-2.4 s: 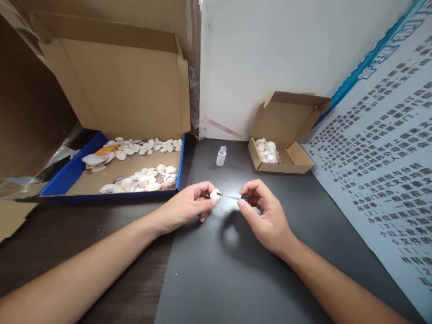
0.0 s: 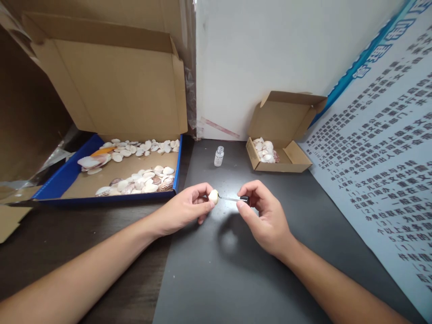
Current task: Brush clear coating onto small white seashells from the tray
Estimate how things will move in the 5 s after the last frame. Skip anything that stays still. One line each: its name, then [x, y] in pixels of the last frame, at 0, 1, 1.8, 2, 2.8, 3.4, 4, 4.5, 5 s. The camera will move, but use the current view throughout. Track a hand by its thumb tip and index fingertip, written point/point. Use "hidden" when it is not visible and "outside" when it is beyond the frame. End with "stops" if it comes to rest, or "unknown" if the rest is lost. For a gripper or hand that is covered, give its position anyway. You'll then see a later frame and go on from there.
left hand: [226, 202]/[213, 203] [226, 201]/[213, 203] [223, 200]/[211, 202] [222, 202]/[211, 204] [220, 202]/[216, 203] [219, 197]/[217, 200] stops

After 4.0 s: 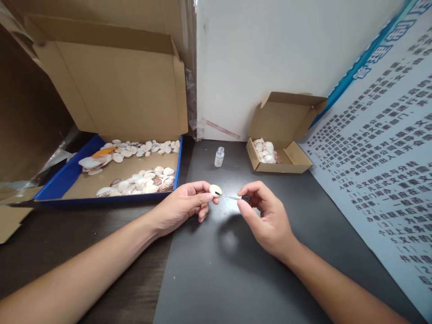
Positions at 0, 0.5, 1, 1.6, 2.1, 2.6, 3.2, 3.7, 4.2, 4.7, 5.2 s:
right hand: [240, 199]/[241, 198] [238, 206]/[238, 203] [242, 203]/[243, 202] [238, 200]/[238, 199] [242, 198]/[245, 194] [240, 195]/[243, 193] [244, 196]/[249, 193] [240, 198]/[249, 198] [240, 200]/[248, 199] [240, 201]/[247, 200] [240, 199]/[244, 198]

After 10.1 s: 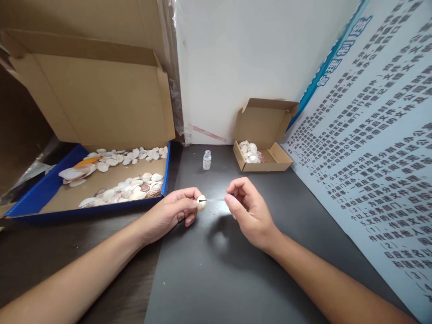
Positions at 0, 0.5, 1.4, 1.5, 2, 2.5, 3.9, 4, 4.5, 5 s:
small white seashell: [201, 202] [201, 203] [202, 203] [202, 203] [203, 204] [202, 203] [202, 203] [202, 203] [201, 200] [201, 192]
left hand: [204, 203]/[200, 207] [205, 205]/[199, 209] [206, 205]/[200, 210] [206, 205]/[199, 210] [206, 205]/[200, 210] [205, 204]/[200, 209] [205, 204]/[199, 208] [205, 203]/[199, 208] [204, 201]/[200, 205] [201, 196]/[196, 198]

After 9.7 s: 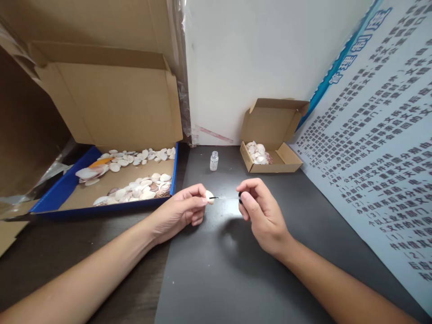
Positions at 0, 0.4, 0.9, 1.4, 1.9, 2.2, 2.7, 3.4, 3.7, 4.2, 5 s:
black bottle cap with applicator brush: [231, 197] [234, 199] [232, 201] [231, 200] [234, 201] [232, 204] [229, 205] [227, 206] [229, 200] stops
right hand: [238, 195]/[237, 194] [234, 198]/[237, 194] [234, 199]/[237, 198] [236, 198]/[237, 197] [232, 203]/[234, 198] [230, 205]/[233, 202] [230, 206]/[233, 201] [233, 202]/[233, 202] [233, 200]/[234, 197] stops

